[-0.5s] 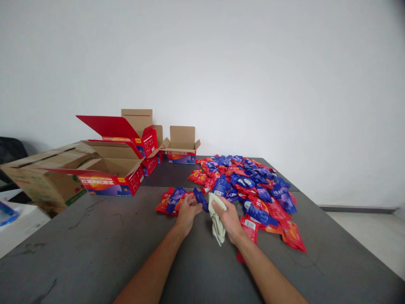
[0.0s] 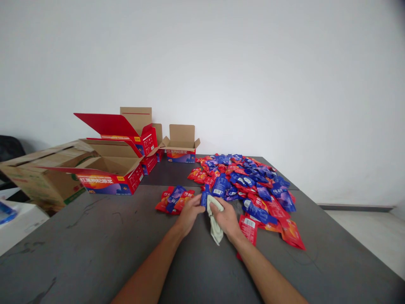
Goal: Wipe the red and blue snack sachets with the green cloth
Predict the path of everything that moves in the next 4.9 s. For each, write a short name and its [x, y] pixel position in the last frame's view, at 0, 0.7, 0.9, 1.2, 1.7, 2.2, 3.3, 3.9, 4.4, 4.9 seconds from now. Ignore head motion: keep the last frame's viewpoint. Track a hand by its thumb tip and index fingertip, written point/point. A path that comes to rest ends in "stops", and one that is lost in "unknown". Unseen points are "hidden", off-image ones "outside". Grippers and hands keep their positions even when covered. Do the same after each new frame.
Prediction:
pale green cloth: [215, 220] [218, 215] [215, 220] [213, 232] [210, 223] [207, 222] [217, 215] [216, 226] [218, 224] [220, 233]
blue snack sachet: [206, 199] [209, 209] [207, 208] [204, 198] [201, 194] [206, 197] [206, 206] [207, 200] [190, 199] [185, 203]
blue snack sachet: [220, 186] [220, 186] [220, 186] [220, 186] [220, 186] [220, 186] [220, 186] [220, 186] [220, 186] [216, 194]
left hand: [208, 208]/[210, 195] [208, 215]/[214, 198] [207, 213]/[211, 195] [201, 210]/[204, 190] [199, 203]/[197, 191] [204, 202]/[204, 195] [207, 215]/[210, 193] [201, 202]/[207, 194] [195, 206]/[194, 201] [198, 204]/[201, 199]
right hand: [212, 204]/[210, 199] [219, 204]/[215, 193] [215, 210]/[207, 199] [209, 218]/[200, 209] [207, 210]/[205, 200] [205, 212]/[201, 201] [217, 205]/[213, 195] [214, 211]/[208, 202] [216, 208]/[215, 195] [213, 217]/[211, 212]

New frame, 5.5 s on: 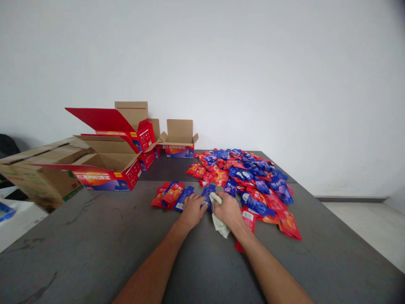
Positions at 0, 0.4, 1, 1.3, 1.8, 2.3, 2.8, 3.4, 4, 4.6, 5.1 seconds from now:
pale green cloth: [219, 218] [215, 220] [213, 216] [218, 209] [212, 219] [213, 211] [210, 218] [218, 210] [217, 220] [218, 220] [216, 217]
blue snack sachet: [208, 196] [207, 197] [206, 196] [209, 200] [209, 189] [206, 191] [208, 189] [209, 200] [195, 190] [186, 191] [184, 192]
blue snack sachet: [229, 188] [229, 188] [229, 188] [229, 188] [229, 188] [229, 188] [229, 188] [229, 188] [229, 188] [229, 188] [204, 203]
left hand: [206, 205]/[207, 200] [201, 206]/[202, 190] [205, 208]/[207, 188] [207, 210]/[211, 189] [203, 201]/[202, 184] [203, 195]/[203, 188] [202, 197]/[203, 184] [206, 208]/[208, 187] [194, 202]/[200, 191] [194, 207]/[200, 201] [201, 205]/[201, 204]
right hand: [218, 201]/[214, 195] [211, 203]/[208, 196] [211, 202]/[207, 192] [219, 196]/[215, 187] [209, 204]/[204, 194] [211, 198]/[212, 190] [208, 204]/[202, 195] [218, 198]/[214, 188] [216, 203]/[210, 196] [216, 204]/[211, 199] [215, 200]/[211, 194]

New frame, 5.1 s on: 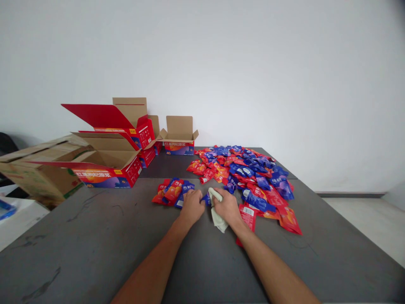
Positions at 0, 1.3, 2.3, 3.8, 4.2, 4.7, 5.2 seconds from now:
pale green cloth: [217, 213] [216, 210] [217, 209] [213, 221] [209, 220] [186, 214] [173, 211]
blue snack sachet: [206, 199] [203, 192] [204, 192] [198, 185] [191, 188] [173, 185] [162, 183]
small bunch of red and blue sachets: [168, 192] [168, 192] [168, 192] [168, 192] [167, 192] [152, 188] [141, 185]
left hand: [202, 201]/[202, 200] [200, 187]/[197, 185] [202, 195]/[199, 184] [196, 202]/[202, 184] [196, 206]/[196, 189] [174, 202]/[177, 186] [163, 199]/[166, 183]
right hand: [216, 197]/[212, 190] [215, 197]/[210, 187] [214, 194]/[214, 185] [210, 205]/[204, 198] [204, 204]/[197, 195] [180, 200]/[174, 197] [170, 197]/[164, 193]

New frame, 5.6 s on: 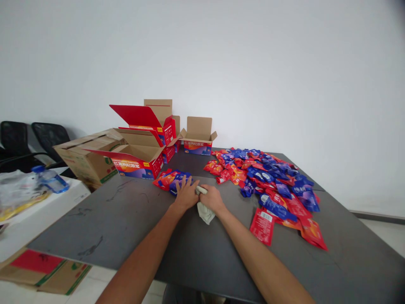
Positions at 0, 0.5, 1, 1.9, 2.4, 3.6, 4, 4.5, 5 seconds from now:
pale green cloth: [205, 209] [235, 211] [238, 210] [235, 213] [236, 211] [235, 208] [235, 209] [236, 211] [241, 213]
red snack sachet: [224, 177] [224, 177] [226, 182] [229, 187] [233, 186] [228, 188] [231, 187] [229, 191] [212, 183]
left hand: [196, 195]/[199, 181] [222, 181]/[222, 174] [225, 188]/[225, 185] [231, 198]/[228, 186] [229, 202]/[231, 185] [234, 197]/[235, 190] [229, 202]/[233, 184] [231, 202]/[233, 184] [215, 194]/[221, 188]
right hand: [203, 194]/[197, 191] [234, 196]/[230, 189] [238, 195]/[233, 188] [231, 196]/[228, 192] [234, 195]/[229, 190] [233, 193]/[229, 187] [232, 194]/[227, 189] [234, 197]/[228, 193] [241, 197]/[238, 193]

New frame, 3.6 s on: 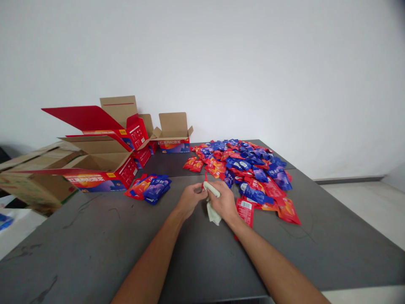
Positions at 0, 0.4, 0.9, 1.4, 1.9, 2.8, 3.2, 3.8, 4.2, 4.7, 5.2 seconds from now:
pale green cloth: [213, 205] [213, 206] [215, 207] [222, 207] [219, 213] [216, 204] [212, 210] [217, 206] stops
red snack sachet: [205, 184] [208, 183] [206, 188] [190, 182] [176, 185] stops
blue snack sachet: [228, 178] [228, 178] [228, 178] [228, 178] [216, 182] [207, 188] [206, 188] [207, 190] [208, 192] [208, 195] [207, 196]
left hand: [210, 194]/[212, 185] [206, 200]/[209, 180] [208, 199]/[210, 179] [194, 192]/[200, 185] [194, 190]/[197, 189] [203, 191]/[205, 184] [200, 185]/[202, 185] [208, 196]/[212, 183] [206, 198]/[213, 187] [207, 198]/[216, 187] [210, 190]/[213, 186]
right hand: [209, 190]/[205, 184] [208, 191]/[203, 186] [212, 193]/[206, 190] [220, 191]/[217, 187] [214, 198]/[210, 197] [212, 191]/[208, 188] [204, 196]/[203, 190] [213, 188]/[211, 185] [211, 193]/[206, 190] [215, 189]/[211, 186] [212, 188]/[211, 190]

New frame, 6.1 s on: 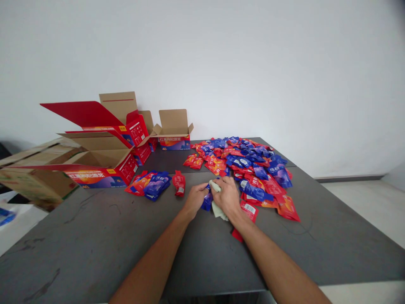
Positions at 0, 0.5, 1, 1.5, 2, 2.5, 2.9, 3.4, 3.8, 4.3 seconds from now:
pale green cloth: [217, 203] [218, 202] [214, 202] [214, 201] [214, 206] [215, 203] [218, 199] [220, 198] [218, 210] [218, 214]
blue snack sachet: [208, 197] [207, 191] [201, 182] [205, 182] [201, 180] [205, 184] [208, 187] [209, 190] [206, 183] [205, 179]
left hand: [211, 190]/[215, 185] [209, 187]/[211, 180] [200, 181]/[194, 178] [209, 187]/[210, 179] [207, 191]/[205, 176] [207, 197]/[211, 177] [208, 199]/[215, 181] [209, 201]/[218, 183] [207, 197]/[211, 180] [207, 194]/[209, 175]
right hand: [213, 185]/[211, 184] [215, 182]/[215, 180] [210, 184]/[209, 184] [211, 184]/[209, 181] [209, 188]/[205, 185] [211, 188]/[206, 183] [216, 182]/[213, 178] [218, 181]/[216, 177] [211, 191]/[206, 189] [209, 193]/[205, 193]

